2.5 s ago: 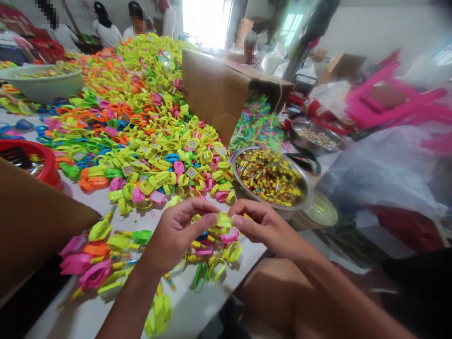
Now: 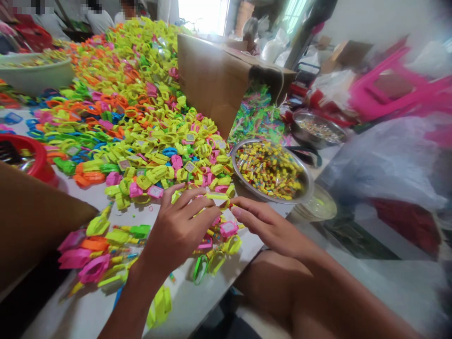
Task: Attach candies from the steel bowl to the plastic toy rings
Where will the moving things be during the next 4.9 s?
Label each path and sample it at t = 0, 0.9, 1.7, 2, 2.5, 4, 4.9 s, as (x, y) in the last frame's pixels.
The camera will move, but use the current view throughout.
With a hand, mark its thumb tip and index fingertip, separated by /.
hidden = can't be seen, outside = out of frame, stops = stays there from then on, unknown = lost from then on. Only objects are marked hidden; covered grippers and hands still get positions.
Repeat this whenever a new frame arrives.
yellow plastic toy ring: (216, 199) (176, 240) hidden hidden hidden hidden hidden
yellow-capped candy tube: (231, 203) (193, 234) hidden hidden hidden hidden hidden
yellow plastic toy ring: hidden hidden (190, 199) (206, 198) (213, 194) (217, 201) (194, 232)
yellow-capped candy tube: hidden hidden hidden (263, 179) (235, 198) (231, 205) (210, 227)
pink plastic toy ring: (136, 190) (136, 190) (136, 190) (136, 190) (136, 190) (136, 190) (140, 201)
left hand: (214, 214)/(221, 213) (134, 207)/(142, 201) (182, 206)/(183, 202) (206, 209)/(206, 207) (213, 211)/(221, 206) (218, 217)/(223, 211) (134, 204)/(145, 198)
right hand: (231, 212)/(219, 213) (190, 240)/(196, 244) (249, 178)/(255, 184) (256, 173)/(262, 179) (234, 202)/(231, 208) (224, 212)/(230, 215) (202, 231)/(210, 239)

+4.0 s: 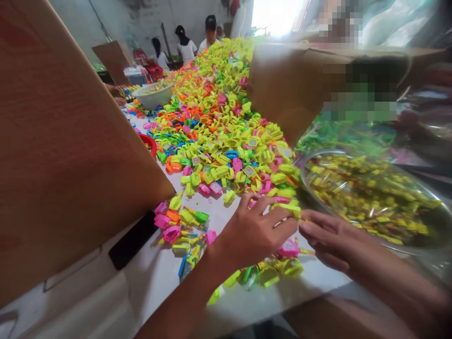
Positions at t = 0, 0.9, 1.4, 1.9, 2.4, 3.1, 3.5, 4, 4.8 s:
yellow plastic toy ring: (286, 210) (256, 233) hidden hidden hidden hidden hidden hidden hidden
yellow-capped candy tube: (304, 218) (274, 234) hidden hidden hidden hidden hidden hidden hidden
pink plastic toy ring: (204, 189) (205, 191) (212, 194) (234, 188) (256, 196) (272, 202) (275, 204) (265, 198) (269, 196)
yellow-capped candy tube: hidden hidden hidden hidden (333, 192) (294, 216) (300, 222) (343, 243) (306, 219)
left hand: (287, 227)/(293, 222) (201, 192)/(209, 189) (215, 197)/(212, 197) (238, 191)/(234, 192) (259, 204)/(253, 206) (275, 217)/(281, 216) (277, 219)/(284, 217) (268, 213)/(274, 212) (274, 207)/(271, 205)
right hand: (297, 224)/(298, 229) (267, 234)/(270, 246) (242, 258)/(240, 260) (326, 188)/(324, 190) (329, 199)/(333, 201) (295, 223)/(286, 230) (295, 224)/(297, 238) (356, 235)/(334, 274) (314, 219)/(288, 222)

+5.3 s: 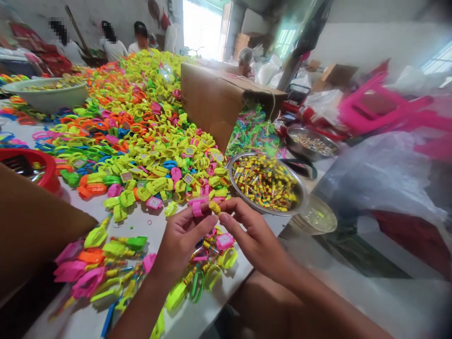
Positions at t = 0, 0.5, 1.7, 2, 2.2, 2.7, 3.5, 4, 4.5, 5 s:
pink plastic toy ring: (198, 206) (199, 207) (196, 208) (199, 211) (201, 212) (197, 207) (201, 208) (201, 209) (205, 213) (205, 211)
yellow-capped candy tube: (215, 207) (212, 220) (227, 204) (224, 212) (226, 216) (216, 219) (221, 217) stops
left hand: (213, 216)/(214, 207) (215, 223)/(216, 215) (201, 217)/(211, 222) (205, 216)/(202, 233) (206, 221)/(207, 226) (203, 221)/(206, 216) (204, 225)/(211, 219) (198, 230)/(213, 222) (203, 232)/(220, 222) (202, 228)/(216, 224)
right hand: (220, 217)/(215, 215) (223, 222)/(213, 210) (235, 203)/(232, 197) (224, 209)/(220, 215) (226, 208)/(226, 228) (215, 226)/(213, 229) (219, 223)/(209, 221) (220, 221)/(211, 220) (221, 221)/(210, 221) (222, 221)/(216, 226)

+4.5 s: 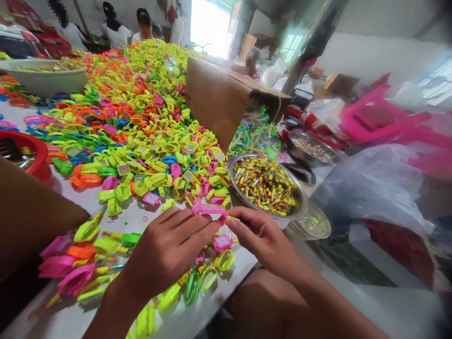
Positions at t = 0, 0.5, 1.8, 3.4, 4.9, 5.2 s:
pink plastic toy ring: (210, 214) (209, 211) (203, 209) (163, 259) (163, 259) hidden
yellow-capped candy tube: (231, 219) (228, 218) (218, 211) (181, 254) hidden hidden
yellow plastic toy ring: (168, 204) (168, 204) hidden (171, 206) (192, 191) (194, 193)
yellow-capped candy tube: hidden hidden hidden hidden (222, 212) (207, 214)
left hand: (205, 233)/(224, 224) (204, 229)/(220, 226) (203, 227)/(209, 225) (172, 205)/(169, 201) (188, 194)/(186, 206) (187, 197)/(190, 204)
right hand: (225, 223)/(213, 223) (226, 223)/(219, 228) (216, 223)/(212, 221) (190, 249)/(188, 239) (219, 217)/(212, 216) (213, 220)/(204, 229)

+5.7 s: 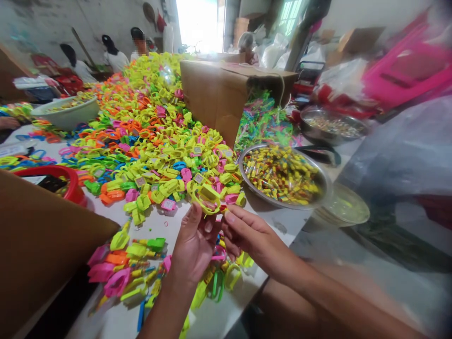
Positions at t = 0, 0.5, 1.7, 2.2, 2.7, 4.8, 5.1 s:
yellow plastic toy ring: (206, 198) (205, 199) (213, 198) (219, 203) (221, 202) (180, 259) (180, 259)
yellow-capped candy tube: (225, 209) (222, 213) (233, 209) (241, 213) (244, 211) (199, 251) (199, 251)
pink plastic toy ring: (169, 205) (169, 205) (169, 205) (169, 205) (169, 205) (167, 217) (176, 212)
left hand: (198, 203)/(204, 208) (198, 205)/(204, 212) (208, 203)/(210, 212) (221, 209)/(220, 224) (225, 211)/(225, 224) (170, 216)/(173, 213) (185, 208)/(181, 198)
right hand: (225, 214)/(223, 232) (224, 217)/(218, 232) (228, 215)/(226, 205) (234, 216)/(234, 212) (235, 213)/(235, 211) (220, 229)/(221, 229) (279, 184)/(281, 185)

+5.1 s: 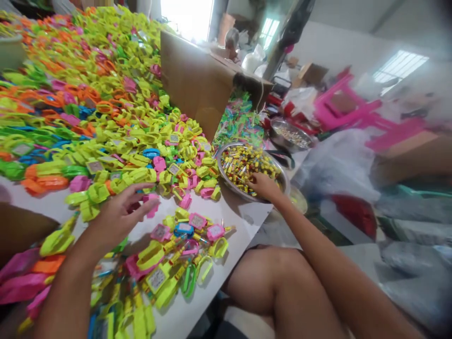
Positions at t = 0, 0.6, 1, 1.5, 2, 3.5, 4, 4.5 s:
pink plastic toy ring: (150, 203) (183, 198) (191, 193) (192, 196) (192, 218) (162, 239) (162, 239) hidden
yellow-capped candy tube: hidden (223, 192) (212, 203) (213, 203) (209, 218) hidden hidden hidden
yellow plastic toy ring: hidden hidden hidden hidden hidden (129, 196) (178, 195) (194, 197)
left hand: (162, 199)/(157, 188) (185, 209)/(187, 209) (192, 212)/(204, 205) (191, 214)/(205, 207) (165, 206)/(171, 208) (141, 194)/(141, 194) (177, 201)/(173, 213) (198, 213)/(207, 208)
right hand: (254, 180)/(255, 181) (227, 192)/(224, 198) (212, 209)/(203, 216) (211, 205)/(201, 212) (202, 220)/(202, 230) unknown

